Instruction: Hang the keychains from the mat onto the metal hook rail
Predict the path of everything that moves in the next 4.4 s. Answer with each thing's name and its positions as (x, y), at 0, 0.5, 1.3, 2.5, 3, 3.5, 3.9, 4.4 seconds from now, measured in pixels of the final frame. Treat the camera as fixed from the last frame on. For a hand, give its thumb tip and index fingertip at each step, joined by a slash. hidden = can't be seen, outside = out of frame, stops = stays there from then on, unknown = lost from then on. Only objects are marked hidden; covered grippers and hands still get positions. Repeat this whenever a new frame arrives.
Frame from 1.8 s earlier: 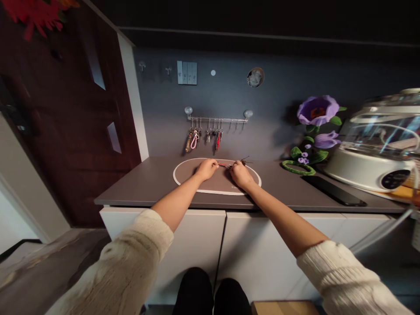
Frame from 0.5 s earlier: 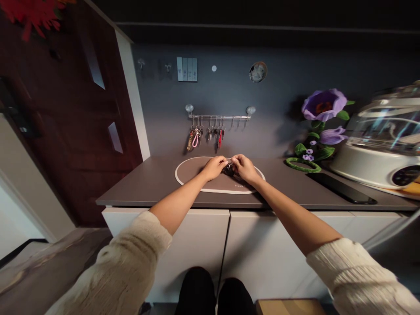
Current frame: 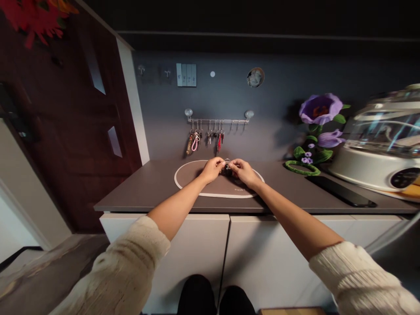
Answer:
black fob keychain with brown strap: (228, 171) (232, 166) (234, 143) (231, 145) stops
bunch of dark-headed keys: (246, 167) (246, 167) (246, 167) (246, 167) (236, 172) (232, 174) stops
right hand: (229, 164)/(230, 166) (235, 156)/(235, 159) (237, 128)/(239, 130) (236, 145)/(236, 147) (234, 167)/(233, 168) (231, 169)/(229, 169) (230, 168)/(228, 169) (229, 166)/(229, 166)

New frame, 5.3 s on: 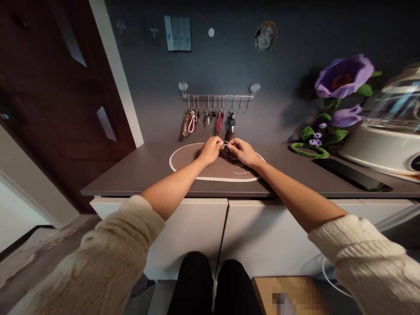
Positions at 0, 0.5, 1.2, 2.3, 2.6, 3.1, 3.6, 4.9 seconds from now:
bunch of dark-headed keys: (226, 150) (227, 150) (232, 137) (243, 115) stops
small red tag keychain: (226, 150) (226, 150) (226, 150) (226, 150) (226, 150) (226, 150) hidden (217, 147)
left hand: (221, 142)/(222, 146) (223, 142)/(223, 146) (221, 144)/(222, 148) (221, 144)/(222, 150) (222, 144)/(222, 149) (220, 144)/(221, 149) (209, 138)/(211, 142) (210, 147)/(213, 148)
right hand: (228, 146)/(229, 148) (229, 144)/(230, 147) (236, 134)/(236, 137) (245, 107)/(246, 109) (244, 108)/(246, 109) (245, 114)/(244, 115) (237, 127)/(236, 124) (221, 148)/(220, 149)

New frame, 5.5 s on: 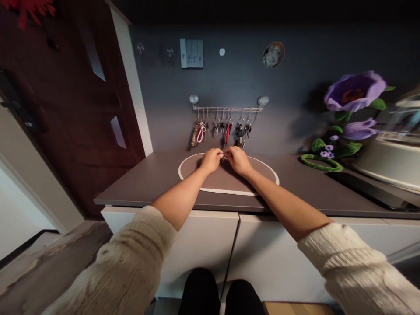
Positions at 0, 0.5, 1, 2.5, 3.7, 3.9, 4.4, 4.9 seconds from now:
small red tag keychain: (224, 156) (224, 156) (227, 156) hidden (256, 127) stops
left hand: (222, 155)/(224, 156) (221, 153)/(223, 154) (223, 153)/(225, 155) (227, 159)/(227, 163) (225, 154)/(220, 136) (219, 167)/(204, 134) (213, 176)/(195, 145) (203, 142)/(186, 127)

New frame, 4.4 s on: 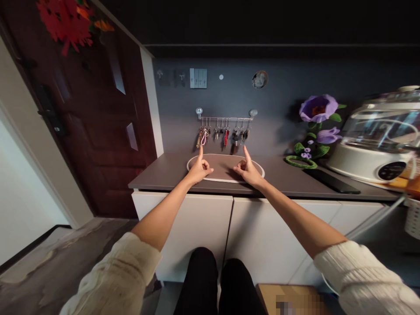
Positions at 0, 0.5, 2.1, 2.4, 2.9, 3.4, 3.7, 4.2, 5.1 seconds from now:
tan strap keychain with keys: (199, 139) (199, 139) (210, 119) hidden hidden hidden hidden hidden hidden
pink loop keychain: (204, 137) (204, 137) (219, 125) (213, 151) (219, 165) (218, 167) (214, 169) (210, 167) (210, 167)
black fob keychain with brown strap: (235, 141) (235, 141) (238, 136) (240, 159) (239, 165) (239, 165) (239, 165) (239, 165) hidden
bunch of dark-headed keys: (241, 136) (241, 136) (240, 125) (233, 144) (230, 161) (230, 161) (230, 161) hidden hidden
small red tag keychain: (247, 134) (247, 134) (247, 117) (233, 138) hidden hidden hidden hidden hidden
red strap keychain with keys: (226, 137) (226, 137) (226, 137) (226, 137) (228, 137) (226, 129) (225, 131) (227, 140) (230, 159)
left hand: (213, 169)/(200, 147) (206, 144)/(192, 133) (220, 116)/(218, 118) (224, 148)/(218, 147) (224, 169)/(223, 158) (223, 170)/(224, 159) (221, 166)/(221, 158) (212, 159)/(211, 151) (198, 144)/(195, 162)
right hand: (235, 168)/(241, 149) (244, 140)/(255, 135) (239, 120)/(244, 119) (228, 147)/(230, 143) (220, 139)/(228, 137) (224, 130)/(223, 132) (222, 134)/(223, 135) (225, 160)/(224, 152) (241, 146)/(244, 163)

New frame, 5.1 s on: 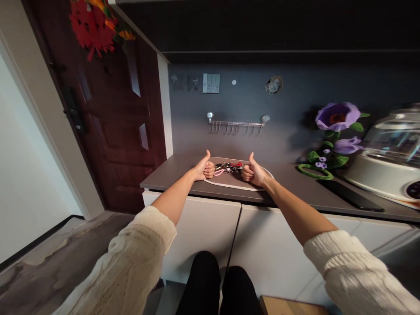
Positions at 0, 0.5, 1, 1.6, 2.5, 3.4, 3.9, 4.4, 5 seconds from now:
tan strap keychain with keys: hidden (212, 171) hidden hidden (214, 169) (216, 167) (217, 168) (218, 166) (223, 149)
left hand: (208, 149)/(205, 166) (226, 153)/(221, 157) (226, 166)/(227, 166) (225, 166)/(223, 166) (222, 156)/(220, 158) (223, 158)/(224, 156) (224, 155)/(223, 156) (225, 153)/(224, 155) (207, 149)/(210, 153)
right hand: (251, 152)/(253, 170) (237, 144)/(234, 154) (233, 156)/(230, 158) (231, 157)/(228, 158) (224, 159)/(223, 161) (226, 154)/(227, 157) (226, 154)/(227, 157) (226, 155)/(228, 156) (227, 140)/(229, 141)

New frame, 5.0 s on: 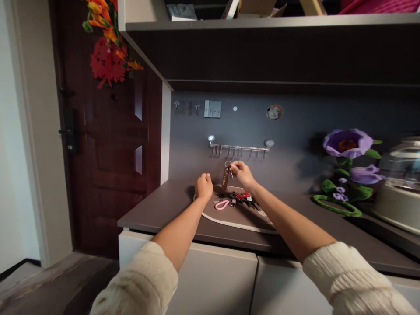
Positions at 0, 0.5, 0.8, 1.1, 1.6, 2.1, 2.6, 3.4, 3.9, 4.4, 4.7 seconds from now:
tan strap keychain with keys: (226, 175) (210, 165) stops
left hand: (207, 174)/(210, 179) (205, 175)/(208, 179) (206, 174)/(209, 178) (207, 174)/(209, 178) (213, 176)/(215, 180) (224, 189)/(225, 192) (224, 199)/(225, 200) (222, 200)/(222, 201) (224, 196)/(222, 197) (224, 189)/(222, 189) (226, 187)/(224, 188)
right hand: (230, 165)/(231, 167) (215, 152)/(215, 155) (214, 152)/(213, 154) (215, 155)/(214, 156) (222, 163)/(221, 164) (233, 189)/(232, 192) (235, 194)/(233, 197) (235, 194)/(233, 196) (234, 193)/(232, 195) (232, 190)/(230, 193) (231, 188)/(230, 188)

